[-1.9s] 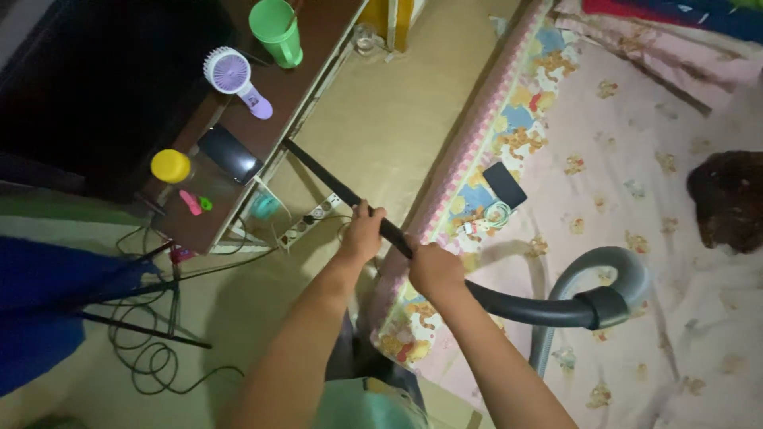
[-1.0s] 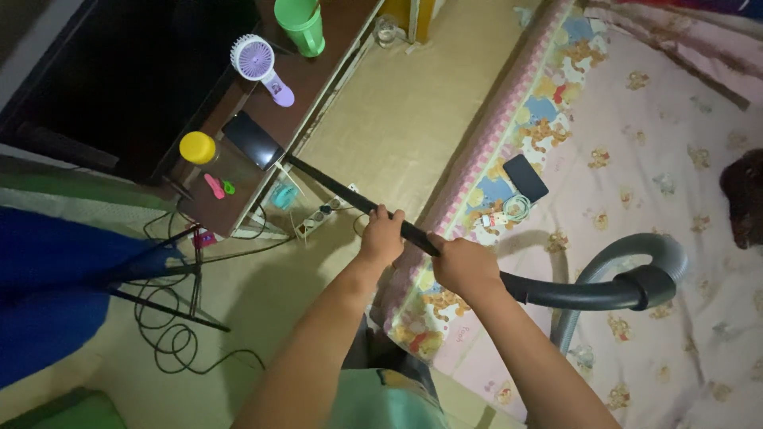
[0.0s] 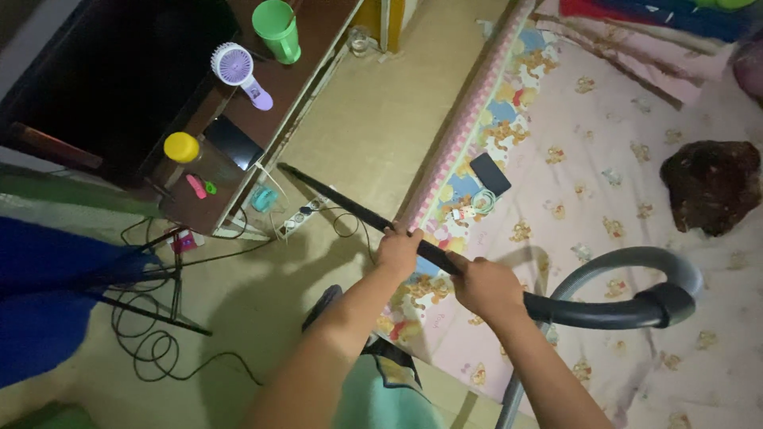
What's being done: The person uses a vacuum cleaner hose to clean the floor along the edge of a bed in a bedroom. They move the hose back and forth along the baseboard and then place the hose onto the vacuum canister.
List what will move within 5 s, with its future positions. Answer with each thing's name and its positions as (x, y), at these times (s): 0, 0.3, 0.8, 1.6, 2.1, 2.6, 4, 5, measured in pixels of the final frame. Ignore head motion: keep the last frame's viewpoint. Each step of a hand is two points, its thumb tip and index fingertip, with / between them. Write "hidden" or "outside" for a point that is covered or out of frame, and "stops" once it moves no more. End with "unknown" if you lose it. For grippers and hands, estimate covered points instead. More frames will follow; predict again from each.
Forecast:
black vacuum wand with gray hose: (434, 255) (421, 264) (428, 255) (441, 209) (432, 199) (424, 233) (450, 219) (435, 220)
left hand: (414, 249)/(413, 237) (400, 262)/(400, 248) (404, 252)/(406, 239) (424, 207)/(426, 192) (413, 201)/(417, 181) (409, 234)/(406, 213) (432, 217)/(432, 200) (422, 225)/(421, 208)
right hand: (458, 280)/(454, 256) (442, 288)/(438, 268) (451, 276)/(447, 258) (456, 226)/(457, 207) (444, 215)/(447, 199) (443, 253)/(441, 234) (462, 235)/(468, 219) (441, 229)/(452, 219)

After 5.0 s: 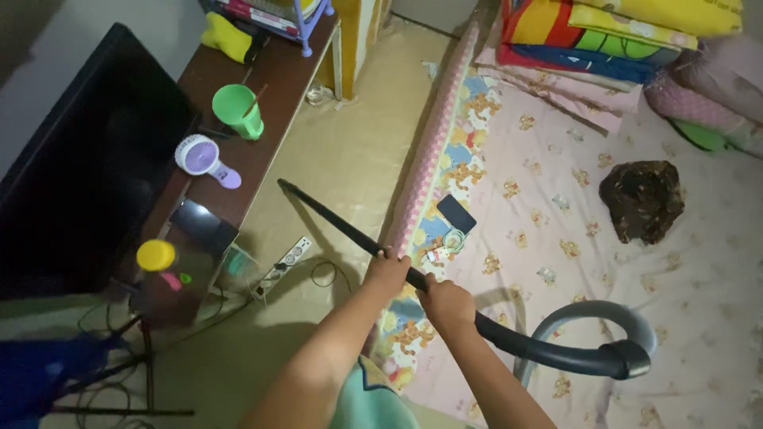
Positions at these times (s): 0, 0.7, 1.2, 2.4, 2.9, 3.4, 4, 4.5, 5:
black vacuum wand with gray hose: (416, 279) (424, 344) (429, 340) (446, 260) (430, 217) (401, 232) (382, 212) (374, 158) (380, 128)
left hand: (402, 282)/(399, 264) (410, 343)/(405, 324) (416, 339)/(412, 320) (420, 246)/(421, 224) (442, 231)/(433, 227) (408, 196)/(412, 193) (392, 177)/(400, 174) (391, 127)/(387, 126) (408, 100)/(398, 101)
right hand: (425, 294)/(433, 280) (436, 373)/(441, 351) (443, 366)/(450, 347) (456, 296)/(466, 271) (412, 248)/(430, 235) (403, 274)/(415, 234) (378, 238)/(397, 203) (367, 164)/(386, 148) (373, 140)/(391, 124)

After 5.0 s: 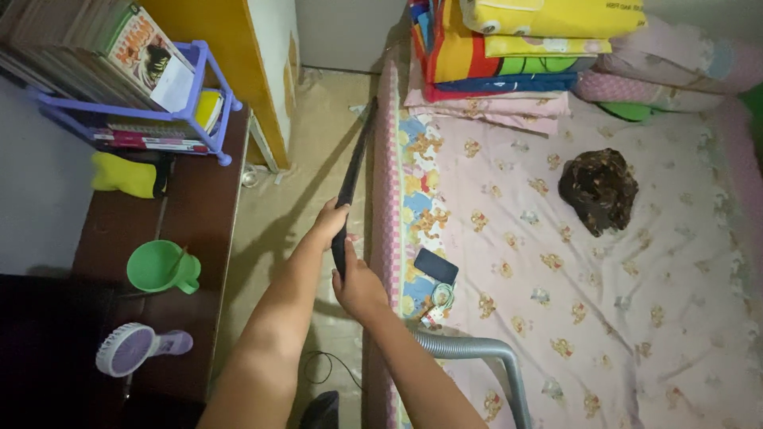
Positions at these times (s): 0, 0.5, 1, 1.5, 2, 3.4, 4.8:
black vacuum wand with gray hose: (339, 248) (329, 259) (338, 313) (360, 345) (374, 328) (349, 194) (378, 303)
left hand: (359, 207)/(347, 202) (346, 219)/(341, 211) (340, 264)/(343, 255) (361, 291)/(357, 283) (374, 282)/(368, 273) (356, 165)/(349, 162) (380, 263)/(370, 257)
right hand: (337, 273)/(350, 243) (325, 285)/(341, 253) (337, 350)/(352, 306) (353, 406)/(365, 363) (372, 373)/(384, 341) (341, 188)/(358, 181) (377, 327)/(387, 311)

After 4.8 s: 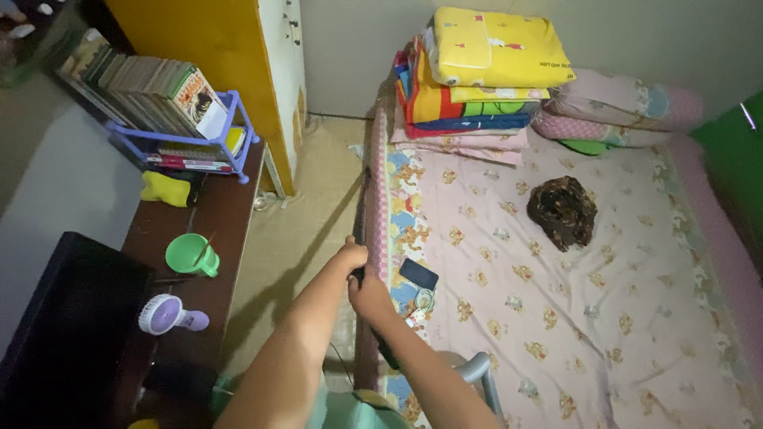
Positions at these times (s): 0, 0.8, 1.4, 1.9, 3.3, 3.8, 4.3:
black vacuum wand with gray hose: (358, 273) (350, 221) (346, 208) (348, 241) (375, 315) (378, 273) (371, 250)
left hand: (361, 247)/(354, 245) (357, 198)/(348, 194) (353, 184)/(347, 185) (350, 223)/(346, 212) (373, 289)/(360, 275) (385, 251)/(369, 245) (372, 225)/(369, 222)
right hand: (352, 278)/(361, 271) (342, 215)/(355, 209) (340, 201)/(353, 197) (343, 243)/(356, 231) (362, 327)/(378, 308) (373, 282)/(384, 264) (368, 256)/(375, 236)

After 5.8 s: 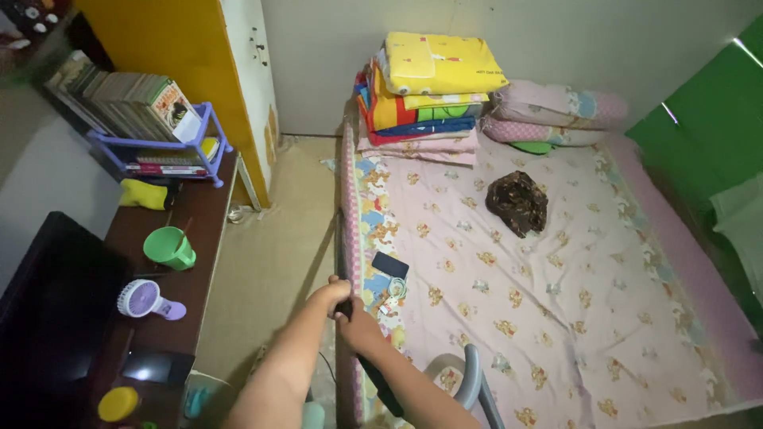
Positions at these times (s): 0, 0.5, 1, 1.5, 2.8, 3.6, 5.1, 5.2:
black vacuum wand with gray hose: (345, 307) (338, 295) (321, 249) (313, 232) (335, 295) (334, 302) (311, 259) (311, 265)
left hand: (345, 291)/(341, 285) (337, 268)/(329, 266) (324, 229)/(317, 227) (318, 216)/(314, 213) (339, 280)/(335, 277) (343, 275)/(335, 275) (317, 238)/(315, 241) (319, 241)/(316, 245)
right hand: (342, 318)/(349, 299) (331, 302)/(340, 283) (313, 248)/(323, 236) (304, 230)/(316, 221) (333, 303)/(339, 288) (328, 306)/(340, 297) (301, 255)/(312, 246) (301, 261)/(314, 254)

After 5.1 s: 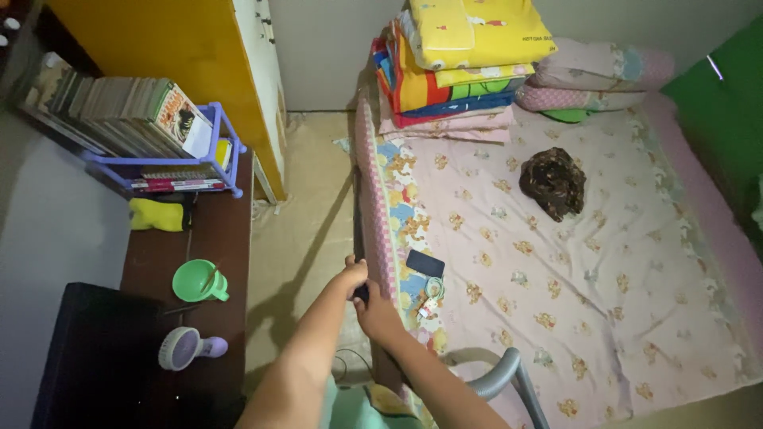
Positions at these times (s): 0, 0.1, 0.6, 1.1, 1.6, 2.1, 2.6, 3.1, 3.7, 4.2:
black vacuum wand with gray hose: (360, 292) (361, 298) (380, 336) (398, 386) (399, 394) (376, 343) (365, 326) (376, 357) (407, 428) outside
left hand: (360, 261)/(355, 261) (363, 266)/(357, 266) (376, 302)/(372, 302) (390, 347)/(384, 348) (399, 353)/(385, 346) (379, 309)/(366, 298) (367, 293)/(361, 288) (376, 321)/(364, 313) (405, 381)/(394, 376) (422, 413)/(399, 403)
right hand: (357, 300)/(366, 284) (358, 306)/(368, 292) (384, 354)/(390, 328) (403, 416)/(412, 389) (403, 427)/(415, 389) (376, 366)/(390, 341) (365, 344)/(374, 324) (381, 383)/(389, 361) outside outside

